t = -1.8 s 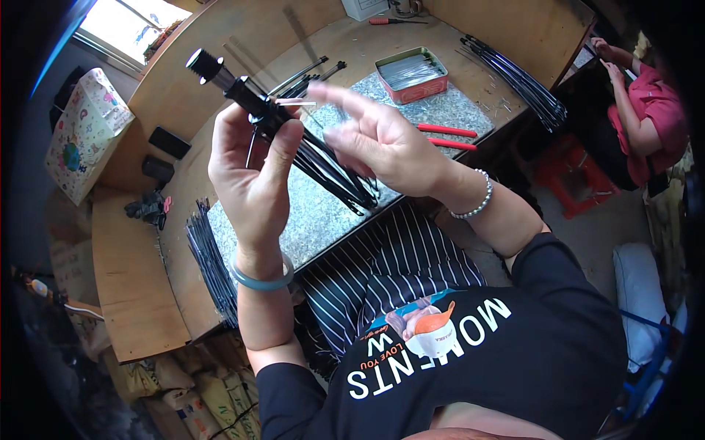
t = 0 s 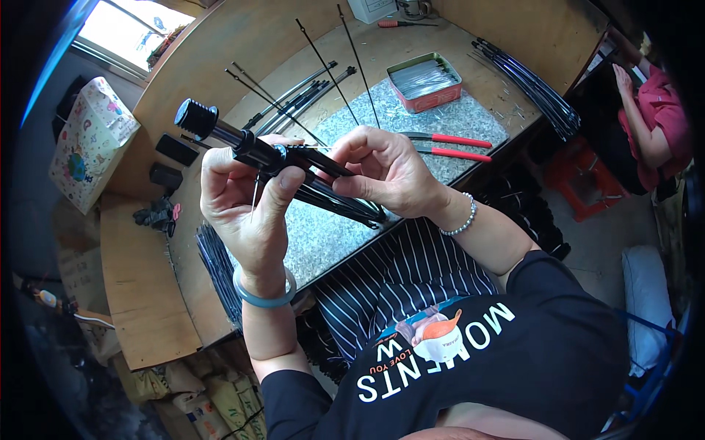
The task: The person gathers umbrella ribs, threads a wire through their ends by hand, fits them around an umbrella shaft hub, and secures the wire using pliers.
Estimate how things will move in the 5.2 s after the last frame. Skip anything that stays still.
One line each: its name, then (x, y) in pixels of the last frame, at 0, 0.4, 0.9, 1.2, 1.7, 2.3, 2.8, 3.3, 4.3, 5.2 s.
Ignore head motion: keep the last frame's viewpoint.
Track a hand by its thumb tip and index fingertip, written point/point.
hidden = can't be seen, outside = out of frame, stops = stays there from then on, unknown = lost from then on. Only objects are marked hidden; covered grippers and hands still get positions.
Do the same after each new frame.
black umbrella frame with shaft and ribs: (295, 172) (296, 175) (294, 174) (294, 176) (298, 170) (301, 156) (307, 157) (304, 170) (299, 159) (294, 240)
left hand: (296, 176)/(252, 155) (300, 181)/(254, 165) (299, 172)/(251, 162) (288, 171)/(262, 145) (302, 162)/(252, 156) (306, 138)/(265, 138) (266, 201)/(135, 183) (296, 181)/(282, 128) (284, 160)/(267, 99) (296, 244)/(251, 186)
right hand: (338, 187)/(337, 166) (336, 196)/(331, 171) (341, 185)/(327, 166) (338, 185)/(323, 162) (340, 183)/(325, 158) (320, 185)/(319, 146) (331, 172)/(311, 151) (333, 182)/(305, 166) (323, 189)/(320, 167) (364, 276)/(364, 240)

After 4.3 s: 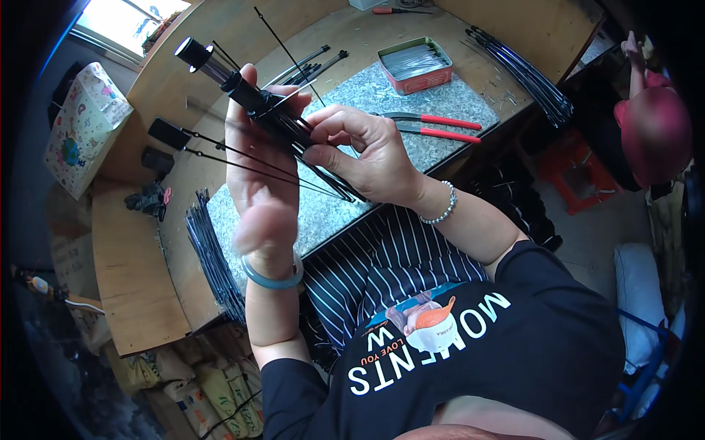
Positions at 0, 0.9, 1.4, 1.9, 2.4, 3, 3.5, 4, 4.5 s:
black umbrella frame with shaft and ribs: (284, 126) (278, 212) (285, 249) (327, 254) (282, 233) (282, 225) (280, 230) stops
red-handled pliers: (424, 124) (424, 124) (424, 124) (424, 124) (401, 134) (356, 195) (362, 210) (356, 205) (360, 216)
left hand: (267, 121)/(255, 68) (275, 205)/(235, 151) (324, 218)/(324, 192) (333, 226)/(323, 199) (295, 200)/(303, 178) (296, 197)/(300, 177) (289, 197)/(290, 176) stops
right hand: (308, 159)/(306, 138) (350, 254)/(351, 218) (347, 274)/(343, 174) (364, 200)/(366, 198) (431, 164)/(430, 145) (411, 204)/(389, 182) (411, 239)/(407, 215) (409, 230)/(405, 207) (415, 252)/(403, 228)

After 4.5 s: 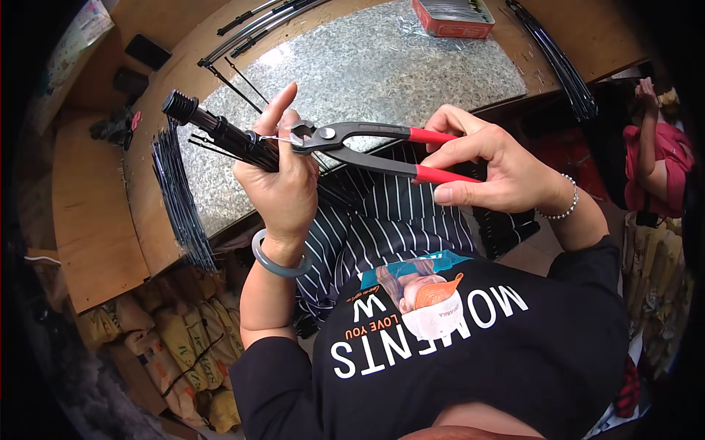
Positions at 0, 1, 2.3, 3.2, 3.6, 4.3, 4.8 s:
black umbrella frame with shaft and ribs: (262, 156) (277, 153) (280, 159) (269, 164) (315, 126) (550, 57) hidden
red-handled pliers: (383, 150) (394, 167) (384, 156) (393, 94) (417, 78) stops
left hand: (291, 113)/(292, 87) (316, 119)/(319, 89) (320, 132)/(318, 95) (262, 117)/(271, 71) (278, 76)/(271, 42) outside outside
right hand: (439, 208)/(426, 176) (468, 232)/(454, 205) (429, 188)/(393, 139) (423, 121)/(418, 100) (385, 213)/(364, 147) (542, 84)/(550, 67) (544, 113)/(558, 77)

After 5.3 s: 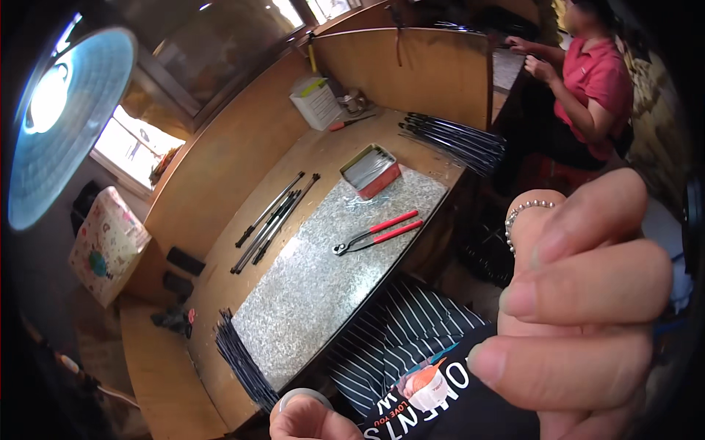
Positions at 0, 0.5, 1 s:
left hand: outside outside/(239, 429) (308, 438)/(242, 420)

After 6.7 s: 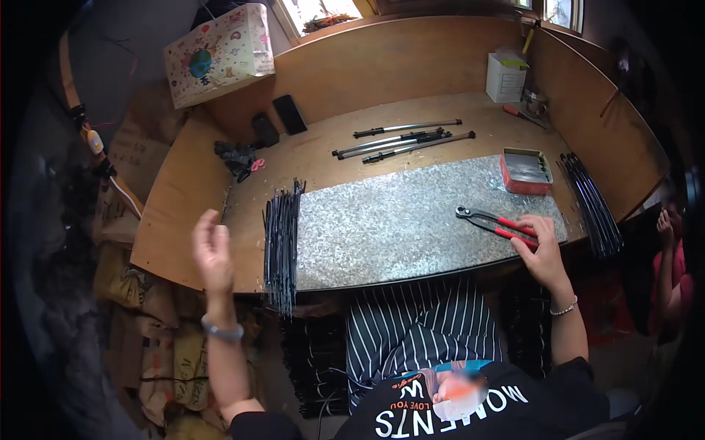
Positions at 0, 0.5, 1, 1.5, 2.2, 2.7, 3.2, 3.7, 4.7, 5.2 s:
red-handled pliers: (498, 224) (522, 222) (520, 219) (529, 222) stops
bunch of black umbrella ribs: hidden (275, 231) (254, 195) (399, 155) (433, 232) (448, 226) (458, 190) (488, 169) (466, 202) (452, 198)
left hand: (228, 219)/(216, 206) (280, 231)/(280, 239) (259, 212)/(251, 207) (399, 182)/(393, 164) (432, 285)/(439, 300) (444, 291)/(444, 316) (440, 245)/(422, 220) (396, 286)/(383, 291) (442, 152)/(431, 121) (428, 159)/(420, 136)
right hand: (515, 244)/(520, 226) (530, 243)/(539, 239) (507, 235)/(515, 214) (378, 151)/(382, 122) (440, 180)/(469, 155) (476, 274)/(476, 267) (491, 266)/(471, 253) (506, 240)/(489, 223) (494, 279)/(473, 259) (486, 279)/(467, 257)

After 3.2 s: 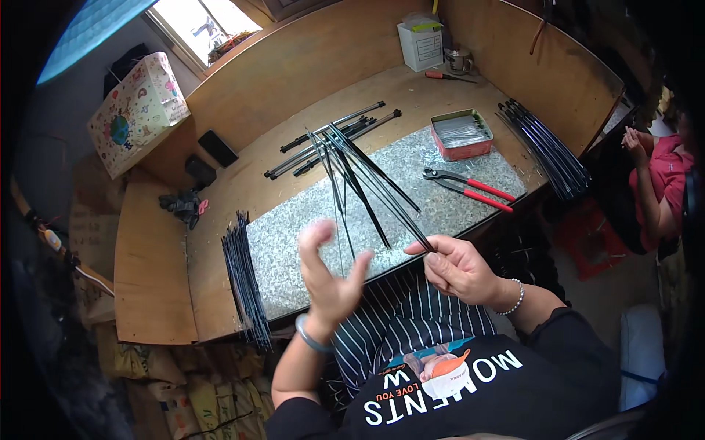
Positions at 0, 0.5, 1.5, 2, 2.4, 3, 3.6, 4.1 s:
bunch of black umbrella ribs: (369, 187) (396, 153) (375, 200) (361, 200) (359, 195) (346, 218) (343, 220) (324, 238)
left hand: (368, 248)/(339, 231) (355, 290)/(345, 298) (337, 155)/(315, 128) (327, 168)/(312, 147) (333, 171)/(307, 145) (321, 171)/(297, 152) (318, 182)/(289, 153) (325, 196)/(257, 150)
right hand: (428, 255)/(405, 246) (437, 223)/(416, 209) (432, 270)/(405, 254) (424, 272)/(399, 253) (426, 266)/(402, 248) (426, 282)/(400, 256) (418, 278)/(395, 254) (401, 296)/(373, 279)

